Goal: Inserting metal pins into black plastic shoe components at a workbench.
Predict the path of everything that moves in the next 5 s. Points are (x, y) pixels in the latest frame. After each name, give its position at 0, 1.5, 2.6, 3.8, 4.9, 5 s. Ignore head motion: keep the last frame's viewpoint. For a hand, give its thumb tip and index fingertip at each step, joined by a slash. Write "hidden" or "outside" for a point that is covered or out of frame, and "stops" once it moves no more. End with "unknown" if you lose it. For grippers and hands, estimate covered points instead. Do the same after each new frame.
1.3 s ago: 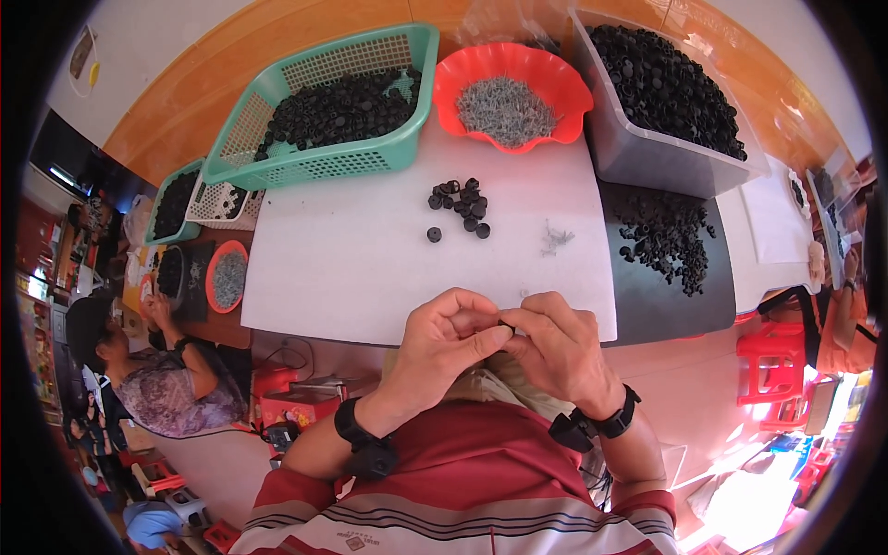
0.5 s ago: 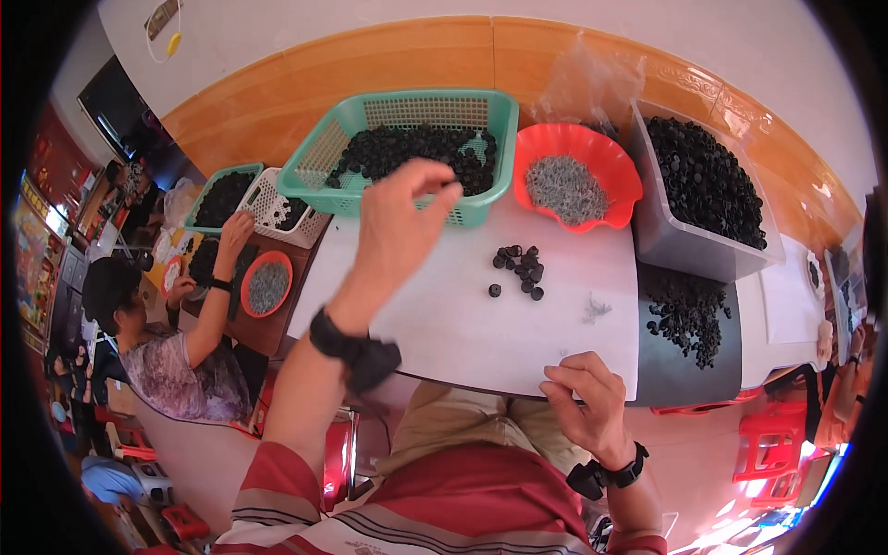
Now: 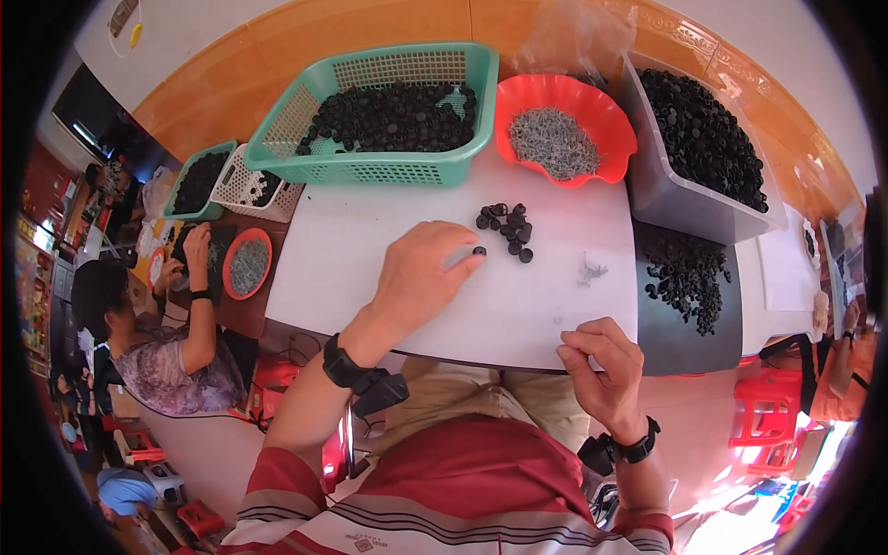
small black plastic insert: hidden (480, 263) (542, 304) (554, 293) hidden hidden
small metal pin: hidden hidden (574, 300) (578, 304) (577, 320) (578, 321)
left hand: (472, 257)/(469, 236) (475, 272)/(478, 257) (551, 313)/(556, 294) (562, 300)/(566, 281) (571, 323)/(569, 324) (572, 324)/(571, 326)
right hand: (562, 349)/(566, 338) (594, 301)/(595, 283) (583, 308)/(596, 297) (588, 315)/(599, 304) (580, 327)/(582, 314) (581, 328)/(583, 317)

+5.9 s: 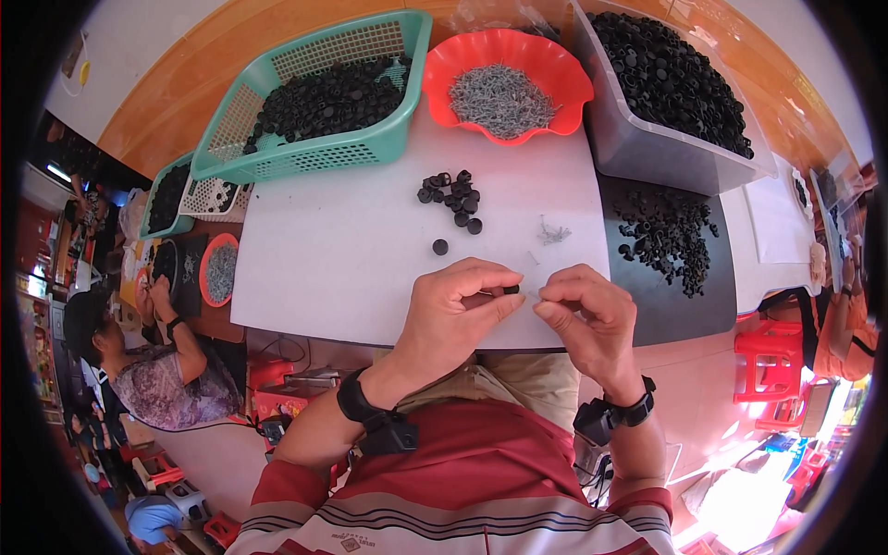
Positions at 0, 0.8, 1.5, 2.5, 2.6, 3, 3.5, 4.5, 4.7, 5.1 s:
round black plastic cap: (440, 247) (440, 247) (440, 247) (440, 247) (440, 247) (440, 247) (441, 244) (468, 271) (467, 270) (473, 278)
small black plastic insert: (511, 290) (524, 307) (525, 319) (526, 301) (526, 300) (527, 302) (545, 298) (539, 298) (532, 297) (513, 294)
small metal pin: (533, 296) (531, 304) hidden hidden hidden hidden (537, 292) (529, 291) (520, 291) (502, 290)
left hand: (515, 304)/(517, 279) (514, 311)/(522, 295) (525, 330)/(522, 319) (506, 300)/(519, 285) (505, 298)/(516, 283) (506, 303)/(513, 285) (437, 257)/(432, 235) (463, 283)/(470, 262) (463, 280)/(467, 261) (453, 274)/(469, 261)
right hand: (539, 308)/(543, 297) (535, 318)/(538, 308) (543, 329)/(534, 302) (520, 315)/(531, 291) (521, 312)/(532, 289) (522, 309)/(535, 288) (539, 306)/(554, 286) (535, 307)/(548, 283) (528, 307)/(539, 284) (508, 306)/(520, 282)

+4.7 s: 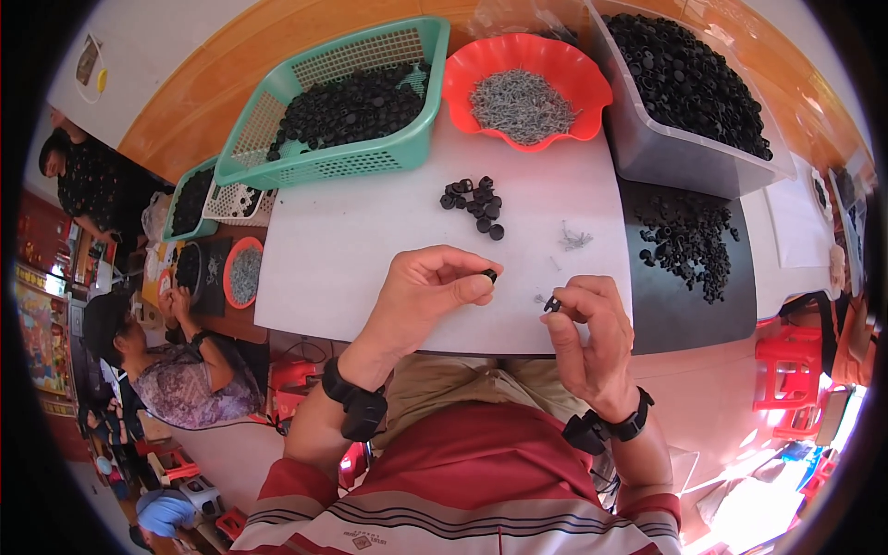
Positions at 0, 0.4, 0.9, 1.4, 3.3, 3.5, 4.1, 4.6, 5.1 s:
round black plastic cap: (488, 276) (494, 285) (504, 291) (510, 296) (522, 313) (505, 305) (451, 252) hidden hidden
small black plastic insert: (552, 304) (534, 300) (522, 300) (521, 300) hidden hidden hidden hidden hidden
small metal pin: (540, 297) (523, 296) hidden hidden hidden hidden hidden hidden hidden
small metal pin: hidden hidden hidden hidden hidden hidden hidden (544, 286) (525, 311)
left hand: (484, 286)/(489, 267) (475, 281)/(491, 268) (480, 285)/(501, 273) (491, 293)/(508, 279) (513, 314)/(522, 304) (500, 311)/(502, 299) (449, 263)/(446, 251) (464, 243)/(465, 211) (517, 321)/(520, 315)
right hand: (549, 314)/(559, 291) (528, 312)/(541, 289) (520, 312)/(527, 287) (519, 310)/(522, 287) (525, 321)/(535, 309) (556, 300)/(564, 284) (571, 279)/(564, 268) (554, 297)/(562, 286) (530, 331)/(532, 319)

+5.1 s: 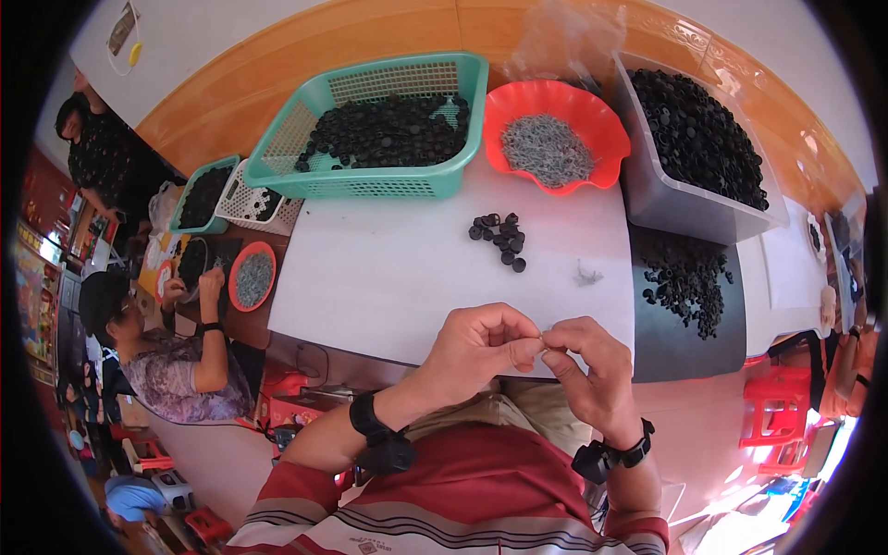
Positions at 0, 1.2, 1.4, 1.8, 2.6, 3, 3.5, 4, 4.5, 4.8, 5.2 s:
small metal pin: (542, 337) (559, 325) (560, 326) (559, 326) (538, 325) (537, 329) (544, 336) hidden hidden hidden (563, 316)
small black plastic insert: hidden hidden (500, 262) (500, 274) (528, 321) (532, 327) (535, 333) (548, 333) (551, 330) (553, 331) (571, 323)
left hand: (535, 345)/(537, 340) (495, 265)/(498, 251) (495, 273)/(496, 257) (493, 283)/(498, 270) (519, 330)/(524, 308) (520, 334)/(529, 315) (526, 343)/(533, 314) (534, 336)/(544, 315) (533, 335)/(540, 315) (536, 335)/(544, 315) (519, 285)/(522, 256)
right hand: (545, 356)/(549, 344) (559, 343)/(563, 329) (561, 342)/(564, 328) (560, 339)/(565, 326) (544, 335)/(546, 326) (544, 342)/(544, 333) (548, 344)/(545, 325) (547, 342)/(555, 320) (545, 337)/(557, 316) (545, 338)/(560, 317) (561, 334)/(578, 313)

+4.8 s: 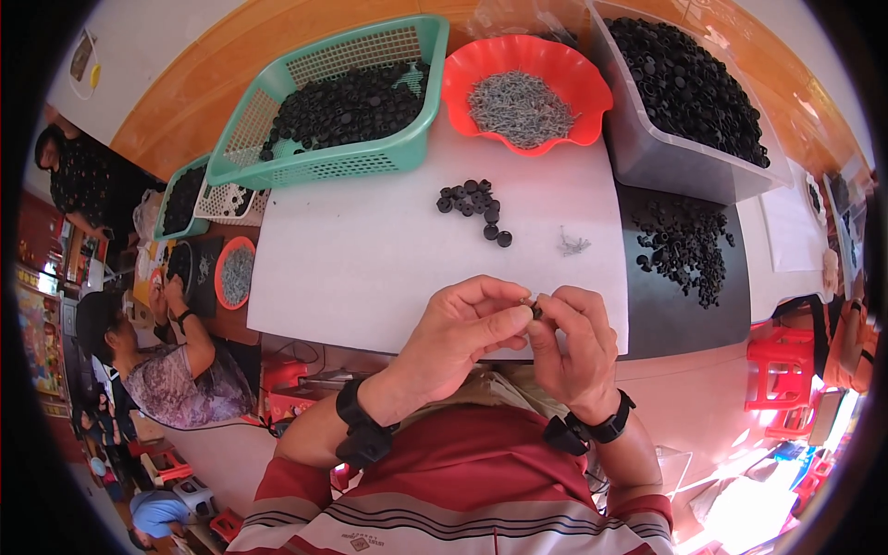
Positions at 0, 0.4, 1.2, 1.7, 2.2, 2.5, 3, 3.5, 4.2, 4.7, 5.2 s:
small black plastic insert: (536, 309) (556, 299) (561, 298) (557, 298) (552, 297) (536, 300) (524, 302) (528, 306) stops
round black plastic cap: (504, 239) (505, 239) (509, 270) (504, 282) (506, 279) (510, 289) (515, 296) (520, 301) stops
left hand: (516, 315)/(525, 292) (497, 258)/(498, 227) (510, 283)/(512, 258) (512, 294)/(512, 273) (488, 275)/(506, 262) (488, 284)/(504, 269) (492, 291)/(510, 278) (500, 299)/(515, 283) (502, 302)/(519, 286) stops
right hand: (527, 317)/(542, 295) (546, 312)/(562, 288) (551, 312)/(566, 288) (549, 312)/(562, 288) (542, 312)/(556, 286) (531, 315)/(542, 289) (522, 317)/(529, 292) stops

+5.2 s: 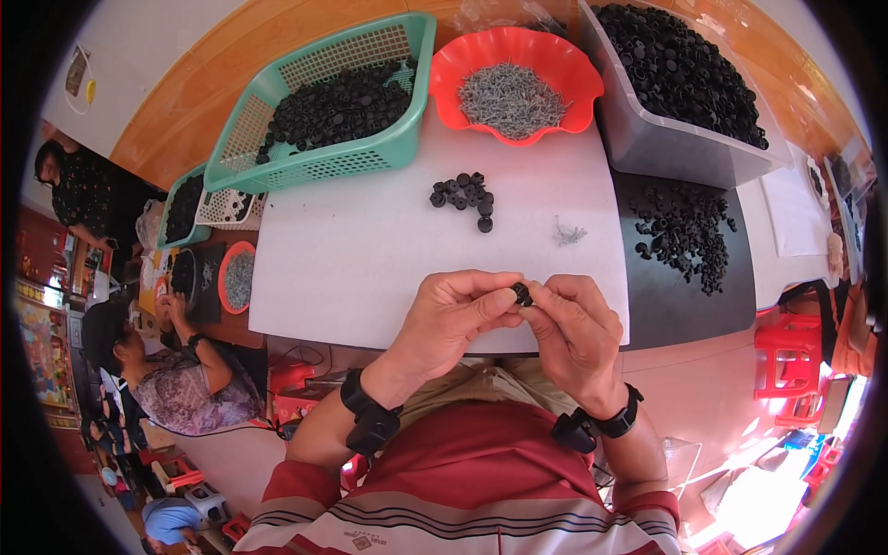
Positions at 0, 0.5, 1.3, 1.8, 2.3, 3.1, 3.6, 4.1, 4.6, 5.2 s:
round black plastic cap: (520, 293) (523, 297) (523, 298) (527, 301) (528, 302) (523, 318) (507, 307) hidden hidden hidden
left hand: (501, 296)/(519, 278) (505, 295)/(523, 280) (507, 294)/(526, 283) (516, 301)/(528, 286) (519, 303)/(529, 291) (511, 313)/(504, 295) (496, 307)/(491, 295) (373, 131)/(360, 116) (459, 218)/(470, 191) (470, 251)/(477, 236)
right hand: (525, 309)/(530, 284) (529, 312)/(534, 289) (531, 312)/(535, 291) (535, 314)/(534, 291) (534, 315)/(537, 295) (518, 328)/(513, 304) (503, 335)/(509, 297) (519, 329)/(522, 307) (529, 337)/(530, 317) (583, 292)/(583, 275)

